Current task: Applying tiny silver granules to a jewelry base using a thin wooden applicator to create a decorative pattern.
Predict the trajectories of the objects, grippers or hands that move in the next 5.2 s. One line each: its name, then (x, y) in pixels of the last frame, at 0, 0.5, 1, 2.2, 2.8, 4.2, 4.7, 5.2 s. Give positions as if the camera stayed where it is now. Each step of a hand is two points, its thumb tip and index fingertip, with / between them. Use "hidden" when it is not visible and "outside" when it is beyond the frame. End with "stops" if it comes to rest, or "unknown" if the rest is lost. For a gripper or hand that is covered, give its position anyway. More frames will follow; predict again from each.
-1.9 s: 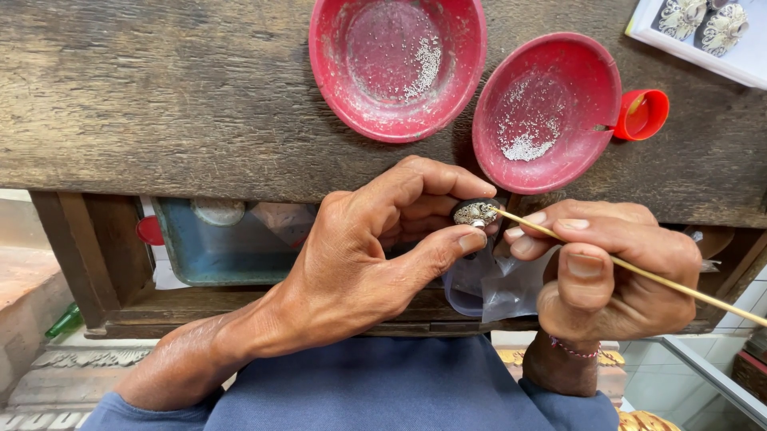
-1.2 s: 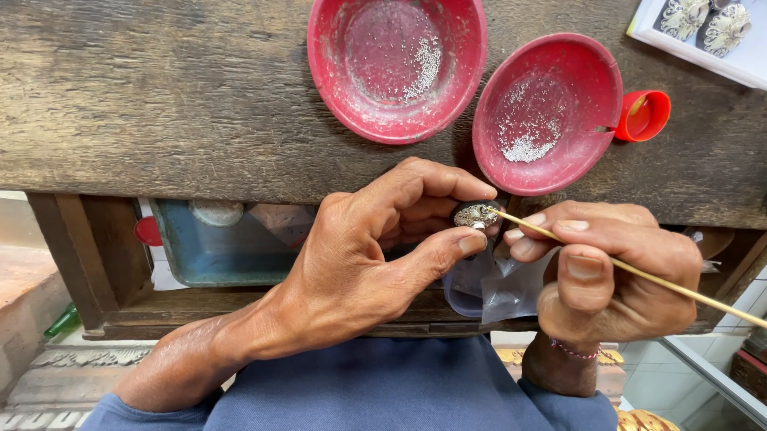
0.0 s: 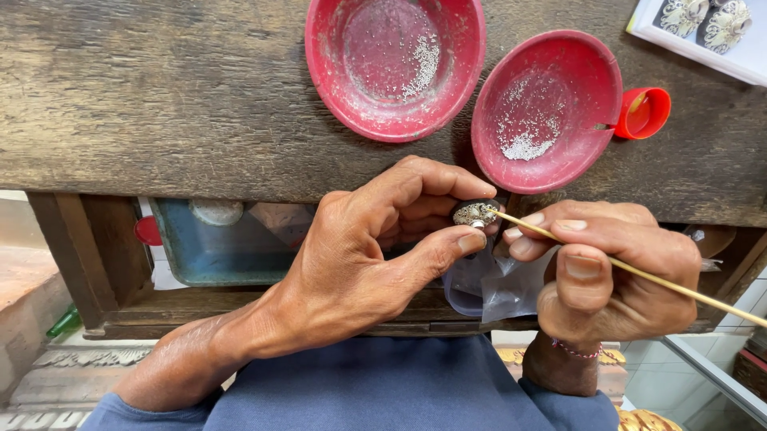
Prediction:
thin wooden applicator stick: (632, 269) (631, 270) (631, 268) outside outside (695, 272) (643, 292) (640, 290)
right hand: (583, 242)/(563, 223) (588, 244)/(564, 223) (585, 240)/(566, 223) (760, 173)/(739, 165) (733, 148)/(706, 147) (675, 257)/(666, 234) (584, 259)/(584, 240) (576, 254)/(574, 235)

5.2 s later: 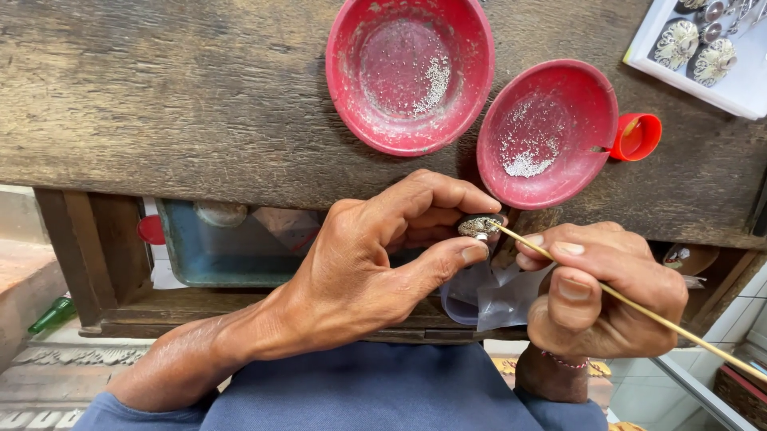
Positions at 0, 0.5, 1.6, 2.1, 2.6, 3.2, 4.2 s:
thin wooden applicator stick: (633, 304) (632, 312) (675, 265) (657, 239) (674, 234) (665, 241) (671, 242)
left hand: (482, 255)/(493, 208) (481, 254)/(493, 208) (482, 243)/(495, 203) stops
right hand: (574, 268)/(571, 250) (569, 268)/(563, 252) (631, 223)/(621, 207) (610, 199)/(608, 196) (635, 193)/(624, 188) (619, 199)/(614, 199) (623, 195)/(613, 187)

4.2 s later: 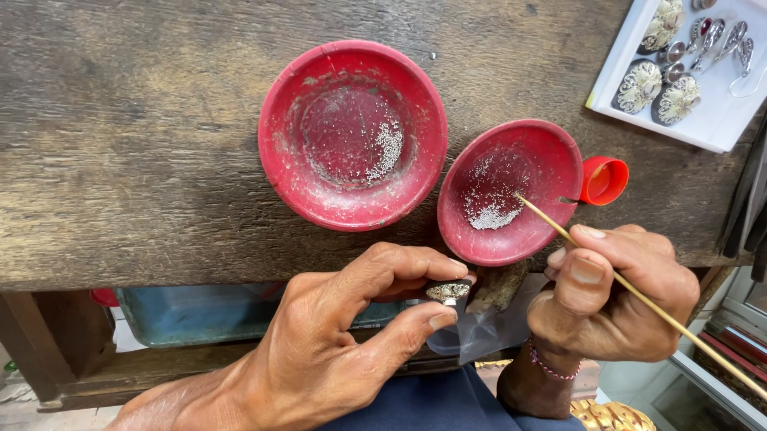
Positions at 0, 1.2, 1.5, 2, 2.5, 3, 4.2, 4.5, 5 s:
oval silver filigree jewelry piece: (447, 290) (449, 291) (447, 296) (442, 306) (442, 310) (443, 308) stops
thin wooden applicator stick: (642, 298) (646, 301) (650, 356) (598, 422) (598, 423) (598, 416) (588, 409) stops
left hand: (446, 318)/(458, 271) (448, 317)/(462, 272) (447, 323)/(454, 273) (445, 339)/(452, 286) (442, 338)/(450, 289) (441, 334)/(451, 287) (443, 332)/(450, 280) stops
right hand: (592, 250)/(583, 232) (592, 252)/(585, 234) (596, 313)/(596, 282) (543, 377)/(553, 349) (534, 364)/(542, 339) (531, 357)/(536, 335) (528, 355)/(530, 330) stops

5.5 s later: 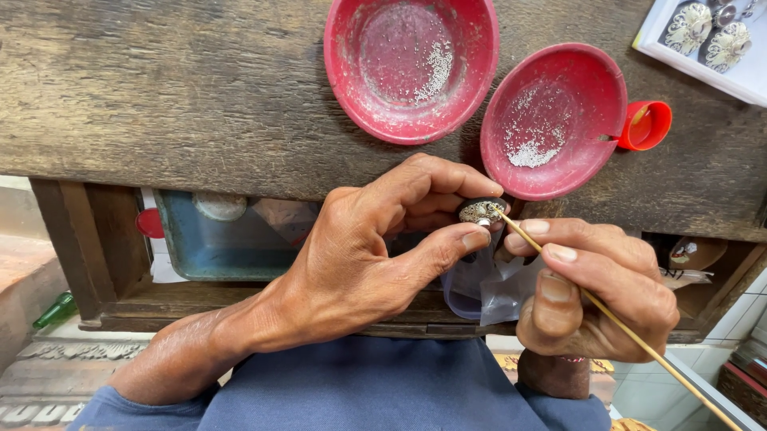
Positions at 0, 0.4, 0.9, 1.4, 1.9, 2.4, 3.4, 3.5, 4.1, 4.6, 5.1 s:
oval silver filigree jewelry piece: (482, 212) (483, 213) (493, 214) (495, 215) (494, 214) (498, 214) (481, 210) (482, 209) (483, 211) (484, 207) (488, 208)
thin wooden applicator stick: (621, 323) (621, 323) outside outside outside outside (655, 333) (634, 335) (628, 332) (624, 331) outside
left hand: (478, 238)/(492, 190) (479, 237)/(494, 193) (486, 240)/(505, 199) (487, 246)/(504, 194) (487, 245)/(503, 193) (488, 246)/(505, 194) (481, 237)/(484, 190) stops
right hand: (561, 270)/(554, 257) (563, 272)/(559, 259) (746, 203)/(730, 198) (726, 174)/(712, 171) (721, 168)/(705, 160) (722, 169)/(707, 162) (596, 279)/(603, 259) (577, 285)/(586, 260) (563, 276)/(563, 248) (566, 275)/(564, 253) (736, 200)/(739, 189)

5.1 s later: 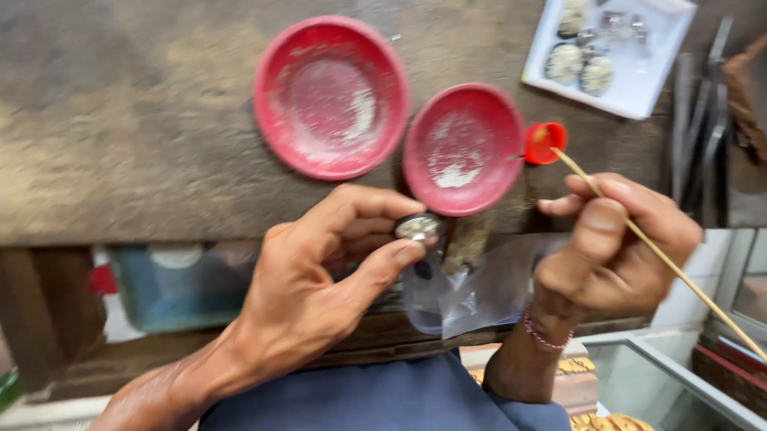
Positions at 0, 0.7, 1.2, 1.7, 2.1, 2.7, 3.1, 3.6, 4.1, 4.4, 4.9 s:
thin wooden applicator stick: (660, 254) (666, 243) (668, 250) (551, 326) (546, 328) (531, 324) (529, 322) (540, 320) (583, 246) (577, 237) (575, 238)
right hand: (616, 197)/(619, 188) (596, 175)/(593, 169) (616, 189)/(604, 179) (502, 291)/(514, 269) (490, 285)/(497, 266) (485, 280)/(483, 266) (485, 280)/(486, 267) (493, 286)/(501, 271) (533, 205)/(530, 203) stops

